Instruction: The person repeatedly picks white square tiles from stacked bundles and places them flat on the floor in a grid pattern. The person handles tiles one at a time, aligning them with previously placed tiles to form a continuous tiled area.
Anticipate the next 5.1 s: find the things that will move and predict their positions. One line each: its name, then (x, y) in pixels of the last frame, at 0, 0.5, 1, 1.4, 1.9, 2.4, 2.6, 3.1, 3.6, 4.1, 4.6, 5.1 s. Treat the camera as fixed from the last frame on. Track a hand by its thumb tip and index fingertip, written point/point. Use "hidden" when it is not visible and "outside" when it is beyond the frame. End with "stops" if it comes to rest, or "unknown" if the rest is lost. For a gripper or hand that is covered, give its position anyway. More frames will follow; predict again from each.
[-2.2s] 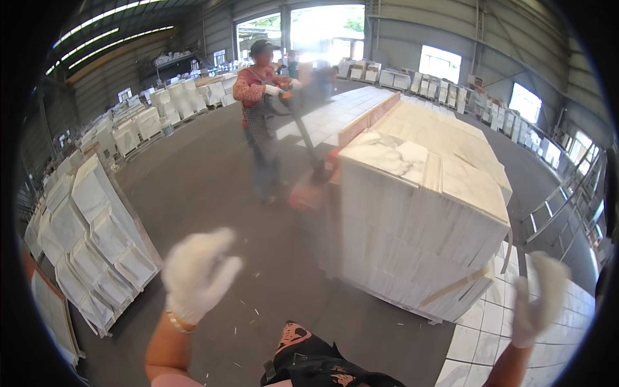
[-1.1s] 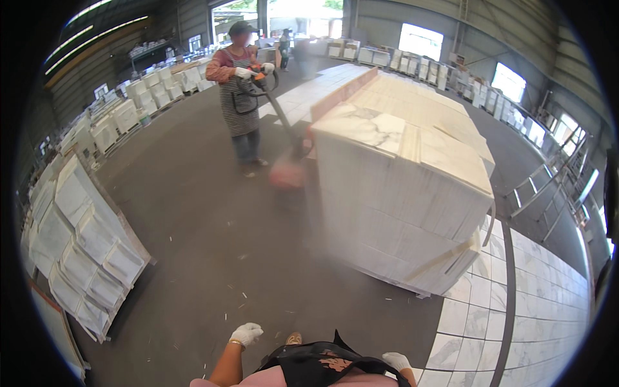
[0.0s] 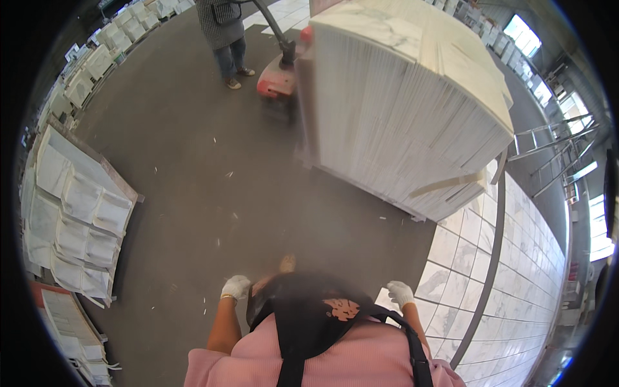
large pallet stack of white marble tiles: (401, 102) (401, 102) (401, 102) (401, 102) (401, 102) (401, 102) (401, 102) (416, 100) (424, 91) (417, 67) (417, 56) (416, 48)
left hand: (248, 283)/(247, 281) (241, 280)/(242, 281) (243, 279)/(241, 281) (244, 280)/(241, 276) (243, 283)/(239, 279) (237, 253)/(231, 243) (273, 187)/(258, 174) (472, 136)/(448, 103) (490, 131)/(463, 99) (485, 90)/(470, 71) (492, 85)/(478, 66) (482, 72)/(470, 52)
right hand: (389, 285)/(390, 284) (375, 306)/(375, 300) (377, 298)/(378, 295) (379, 294)/(380, 293) (402, 261)/(402, 260) (508, 179)/(511, 178) (525, 150)/(524, 146) (510, 120)/(508, 110) (509, 114)/(508, 104) (490, 88)/(498, 69) (498, 83)/(505, 66) (493, 72)/(500, 53)

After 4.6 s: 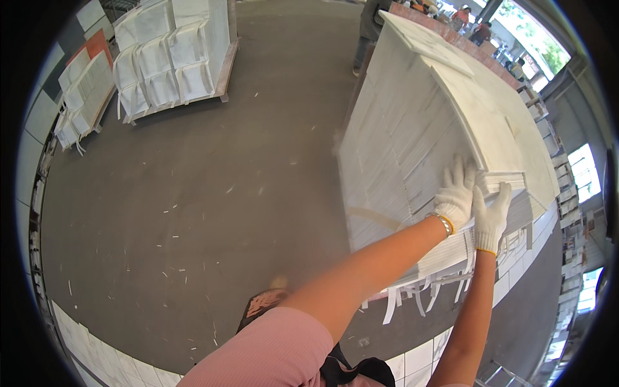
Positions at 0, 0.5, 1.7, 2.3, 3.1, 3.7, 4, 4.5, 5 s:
large pallet stack of white marble tiles: (440, 150) (445, 143) (402, 88) (395, 65) (395, 53) (386, 42) (381, 35) (378, 30) (374, 28)
left hand: (473, 192)/(469, 161) (473, 176)/(468, 143) (415, 92)/(410, 71) (397, 59)/(390, 44) (391, 44)/(387, 37) (380, 35)/(375, 26) (376, 30)/(371, 20) (375, 27)/(370, 17) (370, 19)/(368, 21)
right hand: (480, 190)/(504, 183) (481, 173)/(506, 166) (418, 79)/(441, 74) (397, 47)/(417, 41) (379, 25)/(400, 20) (371, 17)/(390, 13) (372, 19)/(388, 14) (370, 13)/(385, 9) (361, 4)/(379, 4)

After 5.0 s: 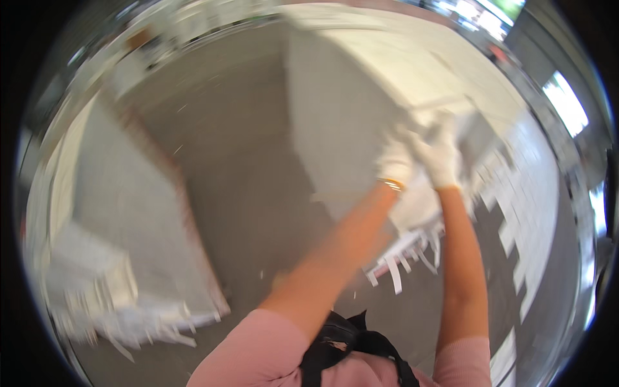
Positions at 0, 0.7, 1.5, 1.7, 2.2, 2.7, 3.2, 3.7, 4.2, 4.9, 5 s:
large pallet stack of white marble tiles: (392, 121) (402, 120) (403, 132) (403, 127) (382, 126) (388, 118) (385, 118) (391, 142) stops
left hand: (404, 137)/(391, 130) (391, 152)/(366, 128) (377, 158)/(361, 144) (372, 158)/(359, 141) (385, 162)/(348, 121) (395, 159)/(355, 119) (396, 160)/(371, 124) (323, 262)/(318, 248) (337, 323)/(341, 319) (443, 306)/(440, 297) (448, 307)/(445, 297)
right hand: (407, 132)/(441, 116) (385, 151)/(424, 125) (375, 145)/(411, 120) (379, 145)/(416, 120) (404, 298)/(405, 290) outside outside outside outside outside outside

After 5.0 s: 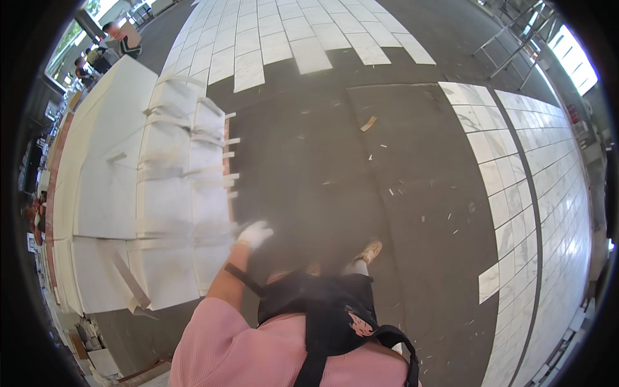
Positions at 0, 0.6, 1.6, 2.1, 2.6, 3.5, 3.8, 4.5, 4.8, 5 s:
short tan strip of packing scrap: (368, 124) (368, 124) (368, 124) (368, 124) (369, 134) (383, 115) hidden hidden hidden hidden
left hand: (268, 235)/(263, 227) (269, 200)/(268, 200) (342, 111)/(339, 113) (378, 140)/(374, 144) (380, 139)/(378, 144) (337, 160)/(330, 167) (352, 185)/(348, 196) (385, 252)/(387, 251) (395, 251)/(398, 251) (396, 244)/(398, 243)
right hand: (383, 334)/(383, 333) (455, 219)/(457, 219) (412, 125)/(414, 124) (382, 113)/(382, 110) (375, 130)/(375, 124) (395, 114)/(397, 115) (389, 107)/(393, 108) unknown

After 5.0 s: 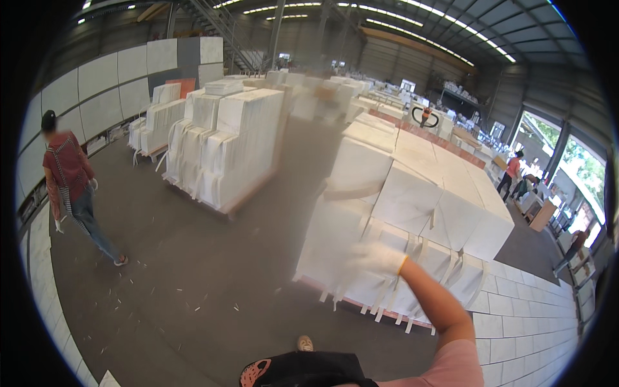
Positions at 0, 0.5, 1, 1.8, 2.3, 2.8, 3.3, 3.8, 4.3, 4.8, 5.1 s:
left hand: outside (226, 366)/(226, 370) outside (153, 309)/(150, 307) (154, 302)/(154, 303) (115, 256)/(115, 258) (135, 194)/(135, 198) (134, 152)/(136, 158) (127, 130)/(129, 135) (124, 123)/(125, 126) (121, 124)/(121, 127)
right hand: (352, 267)/(345, 255) (349, 343)/(354, 346) (299, 283)/(301, 284) (238, 258)/(241, 259) (189, 201)/(190, 204) (200, 230)/(202, 230) (187, 193)/(188, 197) (144, 136)/(141, 141) (128, 120)/(123, 122) (124, 109)/(117, 112) (118, 116)/(116, 119)

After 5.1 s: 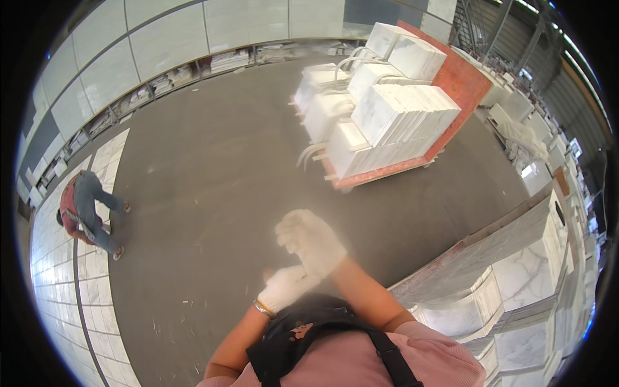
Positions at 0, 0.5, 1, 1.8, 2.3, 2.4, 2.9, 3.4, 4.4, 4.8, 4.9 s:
left hand: (315, 279)/(313, 279) (229, 198)/(225, 202) (230, 151)/(226, 155) (234, 102)/(231, 107) (260, 85)/(258, 89) (258, 82)/(256, 86) (266, 74)/(264, 78) (277, 63)/(275, 66) (269, 66)/(266, 70) stops
right hand: (303, 214)/(285, 220) (342, 257)/(348, 257) (335, 223)/(336, 224) (315, 186)/(313, 191) (310, 175)/(310, 176) (317, 163)/(317, 166) (333, 100)/(338, 105) (339, 89)/(347, 92) (370, 81)/(375, 77) (370, 82)/(373, 81) (369, 83)/(371, 83)

